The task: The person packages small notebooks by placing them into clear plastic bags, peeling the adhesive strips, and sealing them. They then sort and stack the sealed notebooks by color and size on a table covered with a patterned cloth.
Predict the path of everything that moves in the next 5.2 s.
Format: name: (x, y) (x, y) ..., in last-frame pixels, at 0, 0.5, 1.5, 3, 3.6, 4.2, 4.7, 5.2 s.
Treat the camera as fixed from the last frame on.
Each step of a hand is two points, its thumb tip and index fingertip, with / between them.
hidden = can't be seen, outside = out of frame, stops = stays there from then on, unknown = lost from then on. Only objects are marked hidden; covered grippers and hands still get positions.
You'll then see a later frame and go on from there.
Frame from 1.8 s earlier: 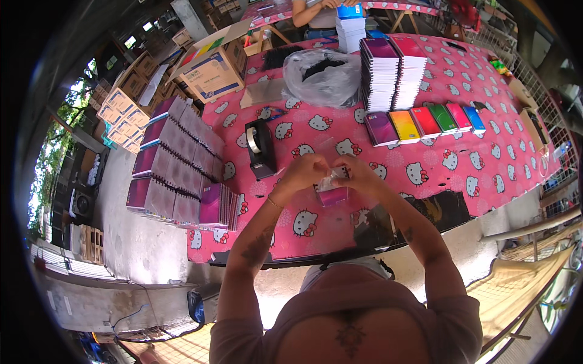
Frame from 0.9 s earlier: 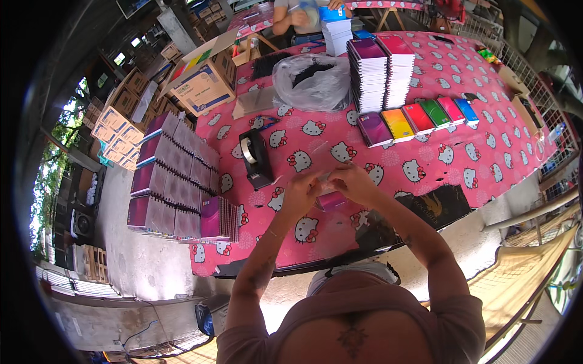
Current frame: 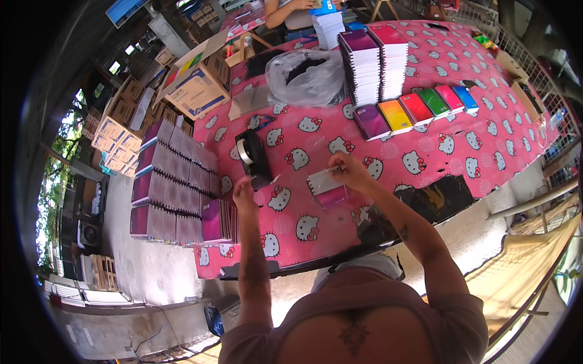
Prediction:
wrapped notebook bundle with purple cover: (327, 188) (329, 187) (339, 193) (329, 196) (336, 192) stops
left hand: (247, 178)/(248, 178) (322, 173)/(317, 166) (327, 202)/(308, 185) (313, 186)/(317, 181) (335, 177)/(327, 150) (335, 204)/(336, 187) (322, 177)/(311, 163) (252, 183)/(254, 184)
right hand: (331, 173)/(333, 164) (329, 175)/(332, 163) (349, 200)/(344, 174) (344, 193)/(346, 166) (353, 180)/(348, 170) (350, 196)/(344, 180) (346, 185)/(347, 171) (347, 185)/(339, 175)

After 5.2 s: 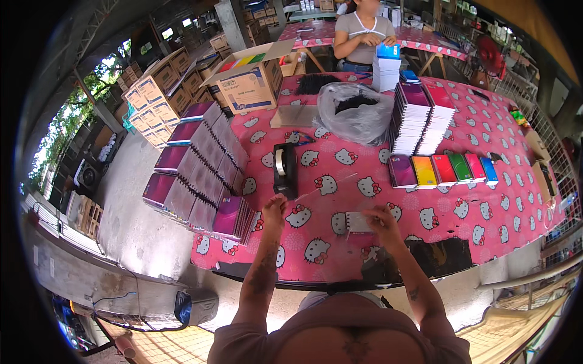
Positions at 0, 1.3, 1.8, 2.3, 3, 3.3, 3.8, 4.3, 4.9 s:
wrapped notebook bundle with purple cover: (361, 227) (248, 217) (231, 212) stops
left hand: (275, 195)/(276, 196) (242, 208)/(231, 200) (259, 214)/(244, 195) (455, 212)/(460, 196) (471, 230)/(479, 223) (439, 184)/(443, 172) (479, 221)/(476, 213) (414, 188)/(416, 175) (440, 186)/(444, 171)
right hand: (365, 222)/(361, 212) (341, 261)/(348, 234) (326, 241)/(326, 217) (477, 186)/(481, 173) (480, 198)/(479, 192) (461, 182)/(459, 173) (478, 217)/(476, 212) (475, 189)/(473, 181) (461, 182)/(458, 172)

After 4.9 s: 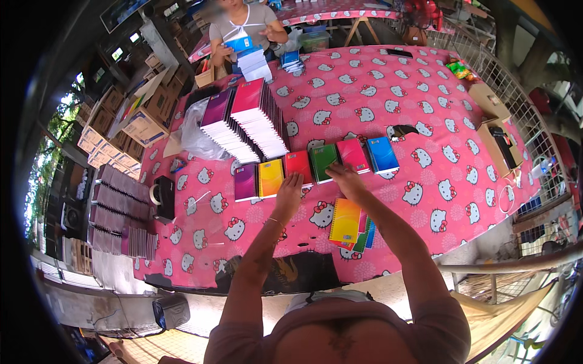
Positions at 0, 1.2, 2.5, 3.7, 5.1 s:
bundle of assorted colored notebooks: (351, 225) (349, 224) (257, 264) (207, 243) (200, 245)
clear plastic wrapping sheet: hidden hidden (178, 271) (178, 271) (172, 260)
left hand: (300, 191)/(301, 174) (294, 195)/(294, 193) (264, 276)/(255, 250) (199, 235)/(203, 239) (190, 240)/(190, 238)
right hand: (336, 181)/(326, 170) (363, 226)/(371, 211) (248, 275)/(268, 244) (237, 272)/(234, 245) (215, 259)/(215, 248)

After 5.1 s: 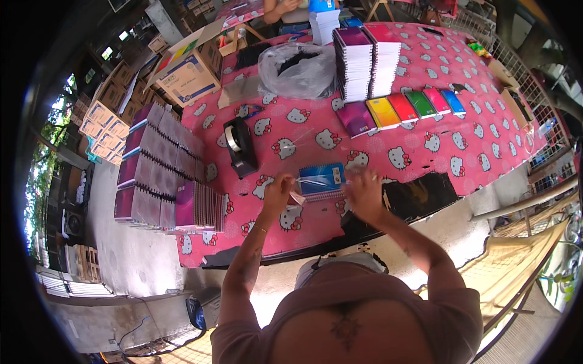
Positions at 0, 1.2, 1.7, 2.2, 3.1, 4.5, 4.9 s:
bundle of assorted colored notebooks: (321, 181) (324, 181) (322, 179) (323, 181) (323, 181) (307, 180) (312, 180)
clear plastic wrapping sheet: (319, 188) (322, 182) (320, 181) (316, 183) (325, 178) (297, 182) (305, 180)
left hand: (294, 181)/(292, 180) (324, 180)/(325, 178) (323, 188)/(323, 177) (239, 157)/(238, 160) (320, 185)/(307, 192) (231, 175)/(232, 178) (295, 172)/(299, 163)
right hand: (344, 193)/(344, 180) (321, 208)/(320, 190) (334, 192)/(330, 181) (337, 196)/(334, 183) (333, 201)/(331, 186) (304, 191)/(301, 177) (308, 188)/(302, 166)

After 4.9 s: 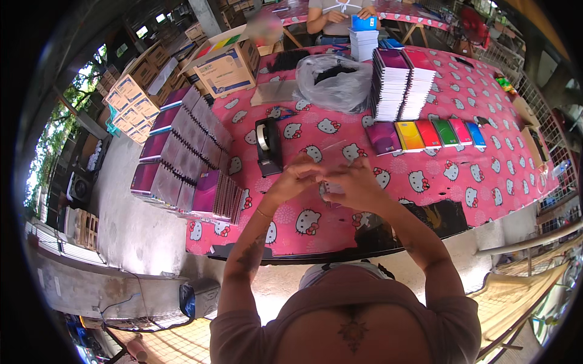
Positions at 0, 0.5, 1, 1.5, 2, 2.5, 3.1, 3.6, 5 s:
bundle of assorted colored notebooks: (334, 188) (345, 187) (342, 186) (340, 192) (340, 188) (337, 189) (345, 189) (358, 184) (358, 192)
clear plastic wrapping sheet: (334, 186) (345, 182) (342, 183) (341, 189) (340, 185) (337, 186) (346, 186) (358, 180) (358, 190)
left hand: (319, 179)/(324, 171) (342, 175)/(348, 162) (334, 191)/(331, 173) (334, 181)/(335, 170) (262, 157)/(261, 157) (303, 162)/(300, 161) (344, 185)/(338, 166) (327, 204)/(317, 183) (341, 183)/(345, 179)
right hand: (329, 196)/(327, 174) (347, 203)/(342, 186) (349, 186)/(342, 166) (347, 183)/(346, 164) (343, 181)/(343, 171) (345, 181)/(346, 161) (360, 196)/(362, 189) (359, 197)/(360, 176) (366, 212)/(370, 183)

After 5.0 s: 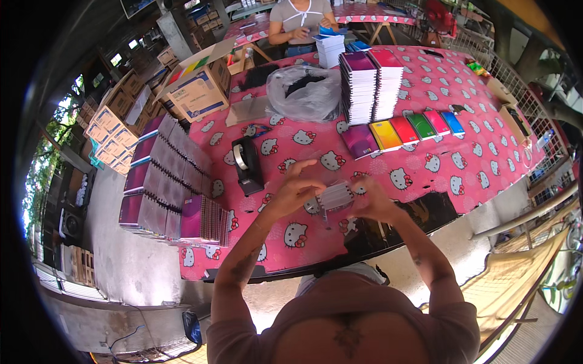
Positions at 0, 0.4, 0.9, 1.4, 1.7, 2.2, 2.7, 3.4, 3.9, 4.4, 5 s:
bundle of assorted colored notebooks: (336, 200) (332, 200) (332, 202) (329, 204) (329, 202) (330, 204) (333, 205) (287, 199) (196, 214) (207, 206) (207, 206)
clear plastic wrapping sheet: (336, 197) (332, 198) (331, 198) (329, 200) (328, 199) (329, 200) (332, 202) (285, 196) (196, 214) (207, 206) (207, 206)
small blue notebook: (453, 123) (453, 123) (453, 123) (453, 123) (453, 123) (453, 123) (453, 123) (453, 123) (453, 123) (454, 119) (448, 179)
small pink notebook: (437, 123) (437, 123) (437, 123) (437, 123) (437, 123) (437, 123) (437, 123) (437, 123) (437, 123) (437, 123) (449, 167)
left hand: (318, 194)/(321, 189) (327, 186)/(313, 158) (322, 204)/(315, 177) (324, 208)/(324, 196) (324, 196)/(318, 185) (239, 178)/(240, 179) (321, 189)/(318, 185) (299, 218)/(271, 196) (201, 215)/(180, 191) (437, 155)/(438, 141) (440, 188)/(445, 178)
right hand: (347, 218)/(346, 189) (340, 199)/(337, 177) (331, 202)/(318, 183) (336, 206)/(332, 196) (334, 195)/(333, 180) (333, 195)/(330, 187) (334, 196)/(332, 176) (298, 200)/(298, 185) (327, 199)/(325, 185) (447, 140)/(448, 127) (449, 163)/(445, 161)

